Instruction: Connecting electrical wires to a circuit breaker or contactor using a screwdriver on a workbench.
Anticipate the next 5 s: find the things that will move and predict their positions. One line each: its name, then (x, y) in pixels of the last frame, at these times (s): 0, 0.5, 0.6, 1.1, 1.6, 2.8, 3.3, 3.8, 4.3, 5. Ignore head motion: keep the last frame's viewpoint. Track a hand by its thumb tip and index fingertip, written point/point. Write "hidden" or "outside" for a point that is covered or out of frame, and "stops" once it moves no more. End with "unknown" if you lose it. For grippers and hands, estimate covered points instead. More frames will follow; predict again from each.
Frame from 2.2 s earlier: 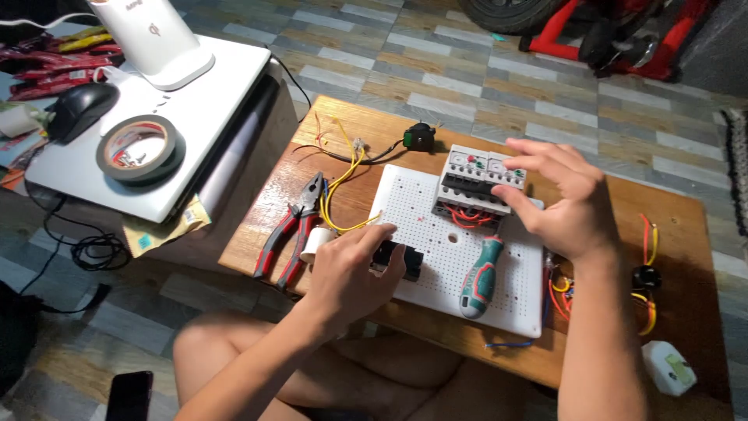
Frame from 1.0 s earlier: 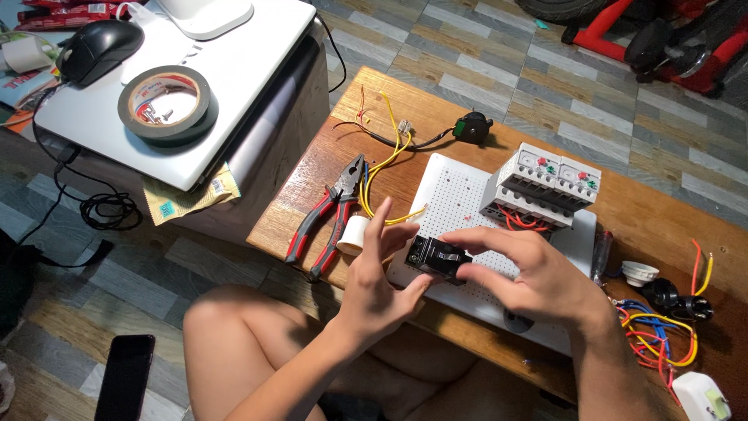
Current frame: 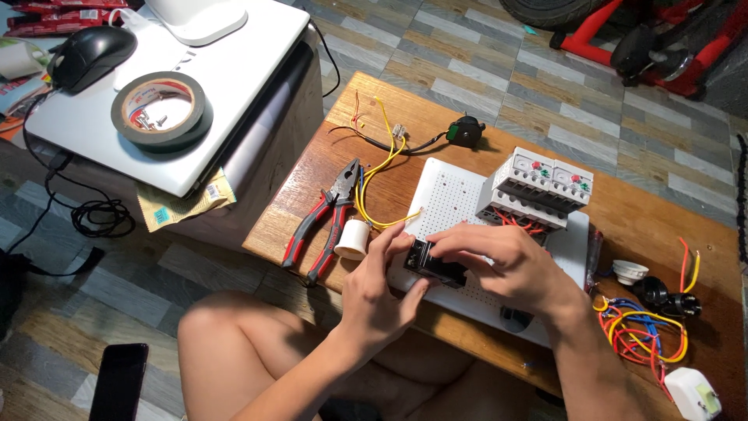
green and red screwdriver: (518, 311) (518, 311) (518, 311) (518, 311) (518, 311) (550, 268) (577, 308) (293, 304) (265, 348) (349, 216)
loose yellow wire: (363, 203) (363, 203) (363, 203) (363, 203) (363, 203) (363, 203) (363, 203) (363, 203) (363, 203) (421, 225)
left hand: (424, 280)/(397, 222) (424, 280)/(400, 224) (423, 279)/(401, 223) (422, 281)/(400, 224) (423, 281)/(401, 226) (526, 307)/(544, 276) (532, 367)/(570, 305) (236, 381)/(263, 291) (243, 384)/(272, 351) (381, 232)/(373, 222)
right hand: (462, 272)/(437, 255) (461, 267)/(443, 243) (455, 269)/(437, 240) (453, 300)/(435, 250) (455, 301)/(441, 248) (574, 245)/(569, 227) (623, 203)/(635, 194) (510, 270)/(501, 240) (417, 229)/(409, 218) (464, 253)/(453, 253)

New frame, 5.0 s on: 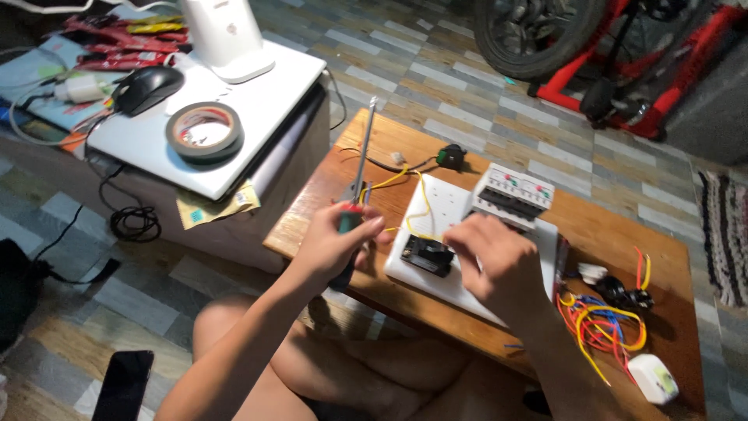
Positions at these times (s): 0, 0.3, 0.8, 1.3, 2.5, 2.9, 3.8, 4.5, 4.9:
green and red screwdriver: (355, 206) (402, 168) (370, 177) (403, 162) (466, 148) (425, 175) hidden (412, 185) (412, 185)
loose yellow wire: (415, 216) (464, 169) (339, 293) (355, 283) (459, 188) (437, 207) (497, 198) (394, 188) (392, 186)
left hand: (382, 219)/(375, 215) (430, 173)/(418, 175) (392, 204)/(386, 194) (421, 179)/(415, 183) (464, 178)/(460, 185) (416, 193)/(406, 195) (482, 192)/(478, 196) (501, 183)/(497, 193) (504, 188)/(496, 199)
right hand: (450, 237)/(441, 236) (461, 234)/(451, 234) (375, 326)/(372, 317) (403, 314)/(388, 303) (516, 198)/(506, 201) (524, 208)/(510, 212) (517, 198)/(512, 202) (529, 183)/(525, 177) (523, 194)/(527, 169)

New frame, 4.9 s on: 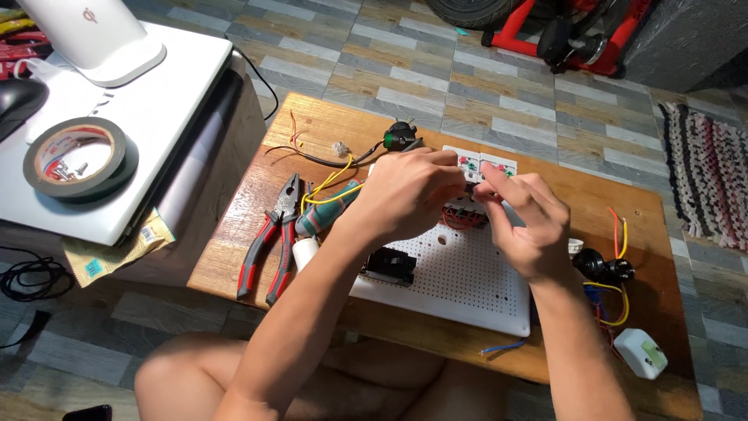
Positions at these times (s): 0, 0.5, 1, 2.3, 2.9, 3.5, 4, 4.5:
green and red screwdriver: (348, 196) (348, 196) (348, 196) (348, 196) (348, 196) (327, 199) (608, 89) (553, 74)
loose yellow wire: (327, 199) (328, 200) (328, 210) (332, 204) (302, 295) (175, 364) (307, 265) (338, 272)
left hand: (457, 185)/(450, 199) (458, 191)/(455, 201) (458, 182)/(456, 192) (454, 182)/(454, 191) (391, 83)/(386, 92) (269, 205)/(271, 209) (399, 195)/(393, 203) (429, 190)/(412, 195)
right hand: (479, 189)/(480, 162) (485, 193)/(499, 156) (484, 185)/(539, 129) (480, 183)/(500, 141) (443, 215)/(427, 207) (337, 192)/(324, 193) (681, 36)/outside (599, 20)/(625, 7)

